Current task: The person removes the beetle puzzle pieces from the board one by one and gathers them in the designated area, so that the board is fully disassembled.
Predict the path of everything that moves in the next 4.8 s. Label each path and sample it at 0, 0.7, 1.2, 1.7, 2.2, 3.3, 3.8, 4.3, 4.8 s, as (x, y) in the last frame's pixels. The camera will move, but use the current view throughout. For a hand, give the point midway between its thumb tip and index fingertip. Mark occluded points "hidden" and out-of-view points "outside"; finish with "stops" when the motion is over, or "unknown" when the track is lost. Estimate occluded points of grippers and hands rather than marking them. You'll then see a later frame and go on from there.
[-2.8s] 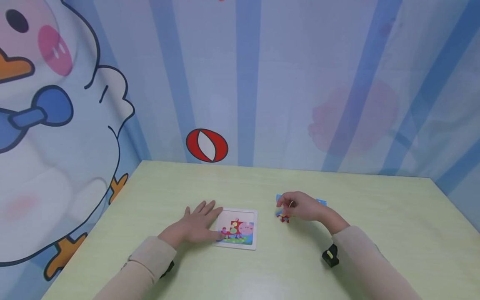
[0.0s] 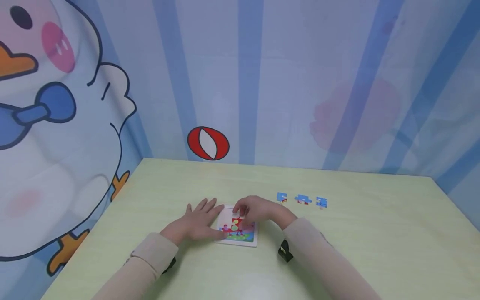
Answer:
red and yellow puzzle piece: (236, 224) (237, 224) (237, 224) (237, 224) (237, 224) (237, 223) (248, 215) (287, 206) (303, 215)
right hand: (237, 215) (237, 220) (238, 220) (238, 219) (238, 218) (237, 214) (248, 206) (285, 198) (298, 206)

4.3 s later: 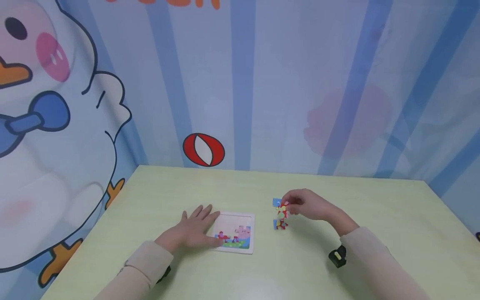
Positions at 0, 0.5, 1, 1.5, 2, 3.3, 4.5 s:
red and yellow puzzle piece: (283, 211) (299, 220) (301, 224) (301, 224) (300, 225) hidden (301, 222)
right hand: (280, 203) (294, 211) (295, 215) (295, 215) (294, 214) (243, 214) (241, 226)

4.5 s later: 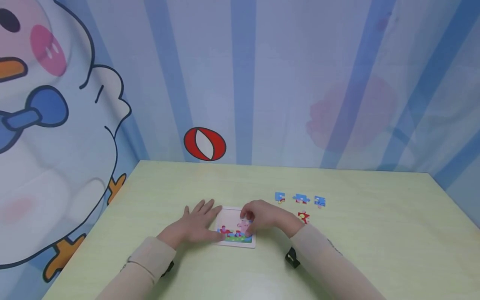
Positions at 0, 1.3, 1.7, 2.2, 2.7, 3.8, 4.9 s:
pink pig puzzle piece: (245, 225) (245, 225) (245, 226) (245, 225) (246, 225) (286, 214) (323, 215)
right hand: (243, 221) (243, 220) (243, 219) (244, 219) (245, 218) (283, 209) (316, 210)

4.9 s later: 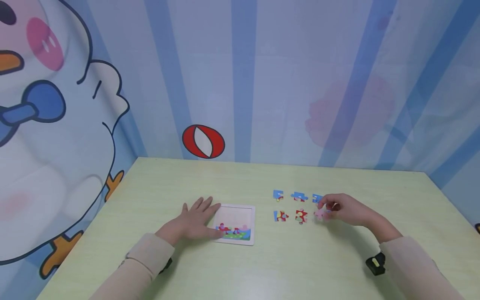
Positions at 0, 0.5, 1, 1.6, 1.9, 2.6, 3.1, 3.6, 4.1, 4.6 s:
right hand: (314, 208) (311, 212) (311, 212) (310, 212) (310, 212) (290, 200) (253, 208) (228, 220) (223, 225) (224, 226)

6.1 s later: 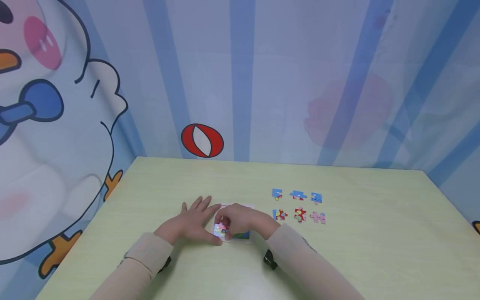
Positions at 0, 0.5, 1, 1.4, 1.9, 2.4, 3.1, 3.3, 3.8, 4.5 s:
blue, green and magenta corner puzzle piece: (221, 229) (220, 228) (220, 227) (221, 226) (240, 223) (268, 228) (278, 235) (280, 234) (281, 236) (279, 238)
right hand: (223, 226) (221, 225) (219, 221) (221, 218) (238, 216) (265, 219) (274, 225) (275, 225) (275, 225) (249, 214)

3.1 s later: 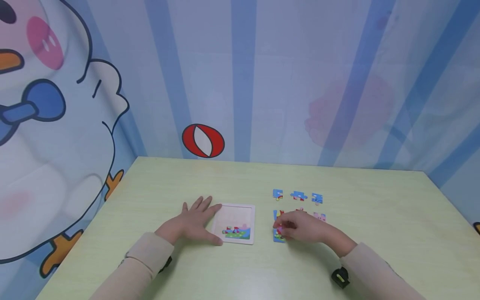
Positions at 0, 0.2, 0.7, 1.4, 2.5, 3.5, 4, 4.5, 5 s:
right hand: (274, 225) (275, 226) (276, 226) (249, 214) (232, 226) (233, 227) (234, 227) (232, 223) (232, 220)

